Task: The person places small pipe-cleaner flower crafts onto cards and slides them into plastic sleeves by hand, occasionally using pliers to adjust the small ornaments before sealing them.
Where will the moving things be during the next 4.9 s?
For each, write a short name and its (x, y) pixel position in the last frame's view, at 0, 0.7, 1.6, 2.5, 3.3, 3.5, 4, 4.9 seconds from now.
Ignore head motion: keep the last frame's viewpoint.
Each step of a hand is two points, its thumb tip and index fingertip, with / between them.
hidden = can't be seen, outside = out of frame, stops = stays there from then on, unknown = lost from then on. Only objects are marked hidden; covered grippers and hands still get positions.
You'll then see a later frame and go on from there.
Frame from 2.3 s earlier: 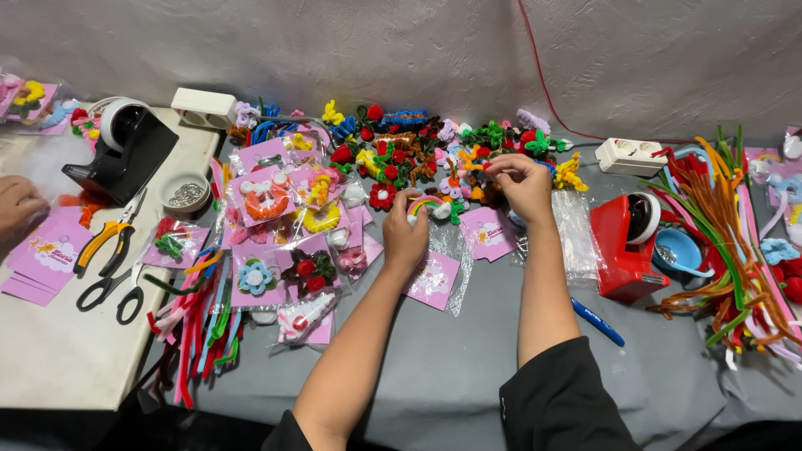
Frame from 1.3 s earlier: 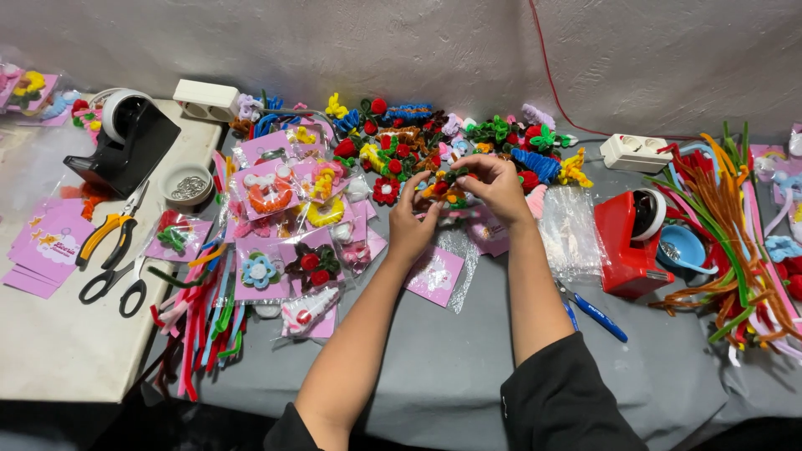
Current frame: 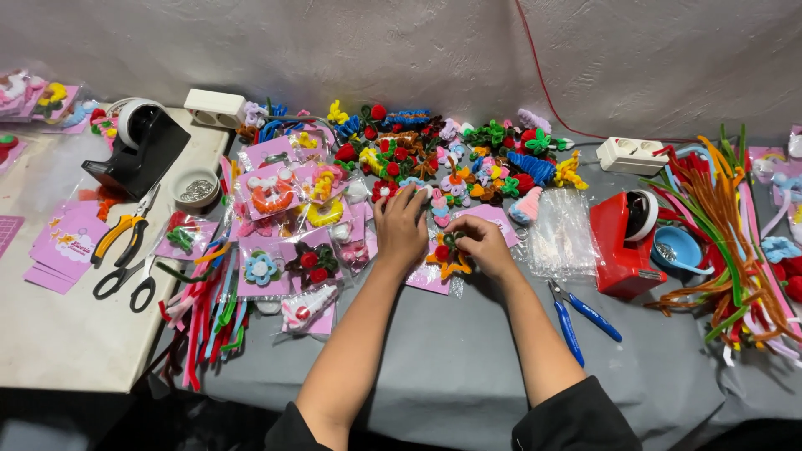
orange star ornament with red cherries: (447, 257) (483, 227) hidden hidden (491, 224) stops
pink and blue pipe-cleaner heart charm: hidden hidden (454, 222) (464, 233) (445, 291) (446, 298) (438, 304) (438, 304)
left hand: (422, 215)/(427, 192) (429, 236)/(442, 207) (444, 229)/(444, 219) (457, 247)/(451, 219) (425, 235)/(432, 221) (427, 238)/(429, 212) (433, 236)/(420, 199) (430, 234)/(426, 210)
right hand: (459, 244)/(446, 229) (505, 223)/(492, 220) (458, 229)/(452, 207) (461, 231)/(455, 221) (437, 277)/(437, 267) (433, 286)/(436, 276) (453, 241)/(451, 239) (446, 192)/(443, 183)

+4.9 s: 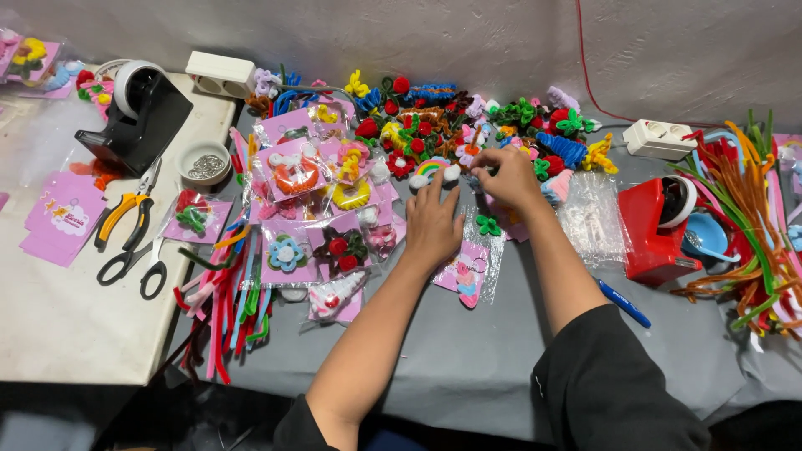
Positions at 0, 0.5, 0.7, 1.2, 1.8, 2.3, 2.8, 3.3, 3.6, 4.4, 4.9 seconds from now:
pink, blue and lilac pipe-cleaner charm: hidden (505, 151) (506, 179) (489, 210) (502, 224) (493, 213) (491, 215) (495, 222) (493, 215) (486, 214) (481, 212)
left hand: (461, 216)/(458, 191) (462, 216)/(458, 189) (470, 198)/(468, 182) (481, 220)/(485, 207) (497, 235)/(501, 224) (495, 220)/(495, 214) (492, 218)/(495, 205) (492, 218)/(494, 215) (488, 219)/(490, 199) (489, 216)/(488, 205) (485, 209)/(483, 206)
right hand: (476, 172)/(474, 162) (515, 151)/(514, 126) (512, 173)/(519, 147) (506, 204)/(508, 189) (517, 196)/(518, 190) (494, 214)/(494, 208) (502, 207)/(503, 202) (495, 208)/(498, 200) (501, 205)/(502, 200) (494, 205)/(497, 203) (490, 208)/(495, 204)

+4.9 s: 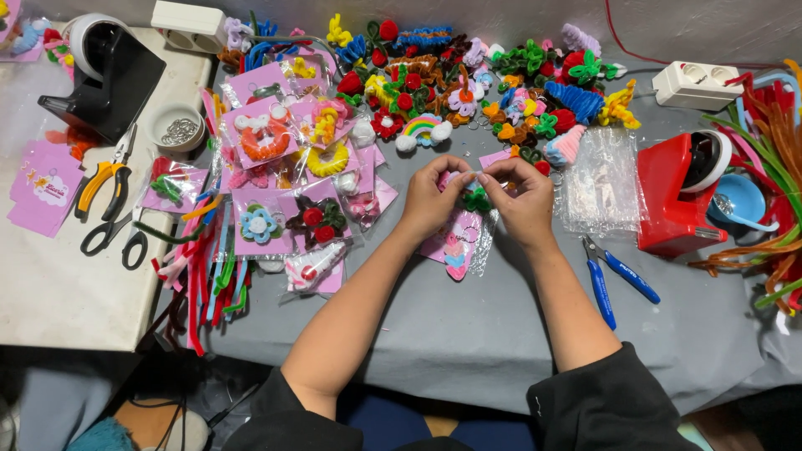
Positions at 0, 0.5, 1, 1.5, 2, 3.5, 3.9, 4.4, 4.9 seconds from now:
pink, blue and lilac pipe-cleaner charm: (469, 178) (470, 175) (474, 183) (473, 183) (473, 183) (480, 176) (473, 175) (475, 172) (484, 169)
left hand: (474, 174)/(472, 171) (473, 173)/(471, 170) (475, 174)/(474, 175) (472, 173)/(470, 176) (473, 175)/(471, 178) (468, 171)/(473, 164) (480, 179)/(477, 166) (465, 163)/(474, 159) (478, 176)/(473, 154)
right hand: (477, 173)/(484, 169) (476, 175)/(482, 163) (478, 174)/(485, 169) (479, 177)/(483, 175) (475, 180)/(482, 179) (498, 164)/(495, 158) (482, 168)/(483, 166) (489, 164)/(488, 165) (493, 162)/(500, 153)

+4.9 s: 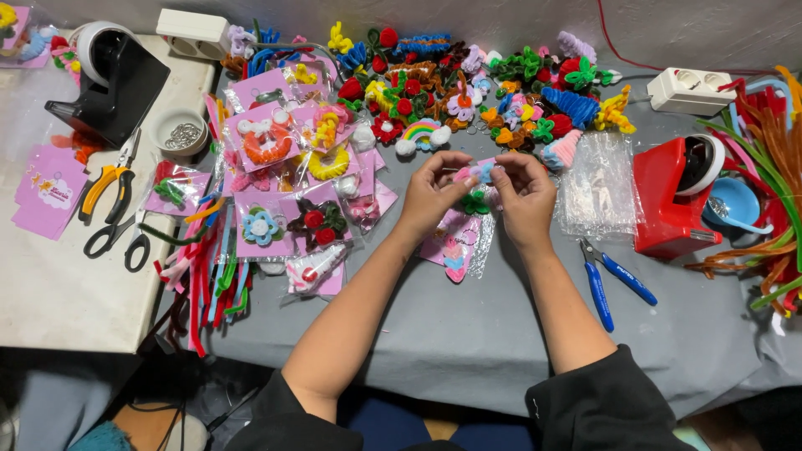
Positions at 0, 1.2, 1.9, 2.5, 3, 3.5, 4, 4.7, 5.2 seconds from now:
pink and blue pipe-cleaner heart charm: (455, 263) (455, 263) (455, 263) (455, 263) (455, 263) (455, 263) (453, 265) (481, 179) (478, 182)
pink, blue and lilac pipe-cleaner charm: (481, 172) (482, 168) (483, 170) (484, 171) (475, 185) (460, 194) (459, 234) (460, 184) (457, 186)
left hand: (476, 179)/(470, 158) (473, 172)/(472, 167) (471, 174)/(468, 177) (470, 173)/(468, 178) (465, 167)/(469, 149) (463, 172)/(458, 149) (448, 185)/(457, 160) (474, 191)/(475, 185) (476, 187)/(476, 185)
right hand: (491, 165)/(497, 156) (475, 178)/(491, 149) (475, 182)/(491, 150) (479, 182)/(490, 152) (479, 194)/(480, 159) (466, 191)/(464, 169) (448, 264)/(454, 238) (483, 178)/(487, 167) (488, 172)/(487, 165)

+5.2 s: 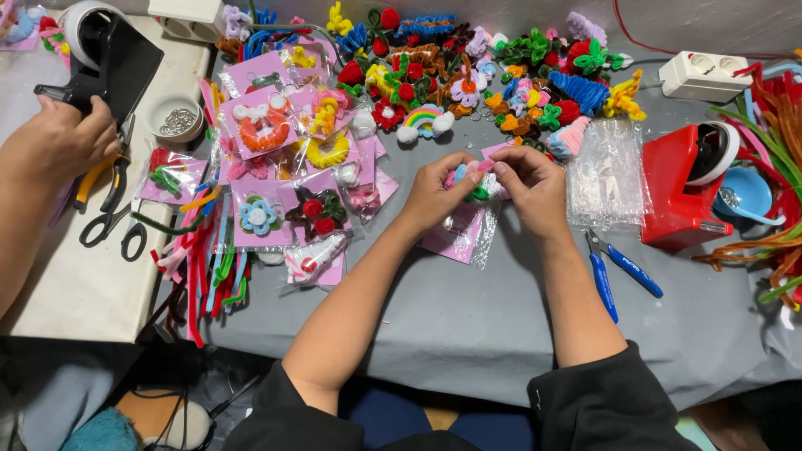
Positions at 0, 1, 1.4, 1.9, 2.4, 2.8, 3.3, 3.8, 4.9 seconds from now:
right hand: (493, 160)/(491, 152) (493, 174)/(490, 177) (492, 175)/(490, 181) (489, 178)/(487, 182) (492, 175)/(487, 181) (509, 161)/(520, 147) (499, 157)/(497, 161) (487, 164)/(490, 155) (483, 169)/(487, 166)

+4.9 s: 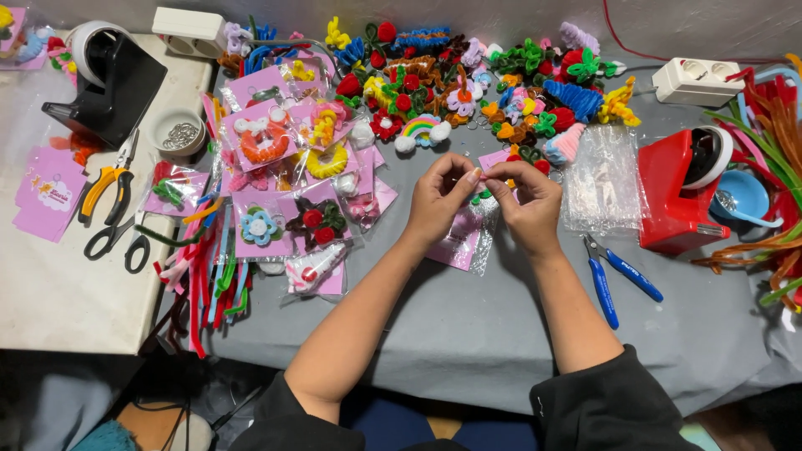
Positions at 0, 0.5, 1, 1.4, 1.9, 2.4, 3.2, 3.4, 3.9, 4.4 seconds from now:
pink and blue pipe-cleaner heart charm: (477, 183) (473, 184) (480, 183) (479, 183) (476, 183) (463, 187) (471, 198) (471, 198) hidden hidden
left hand: (478, 171)/(477, 176) (478, 172)/(476, 175) (475, 169)/(475, 166) (476, 171)/(474, 171) (481, 174)/(477, 178) (476, 171)/(472, 173) (472, 168)/(469, 171) (470, 165)/(467, 172) (466, 170)/(458, 182) (469, 170)/(459, 178)

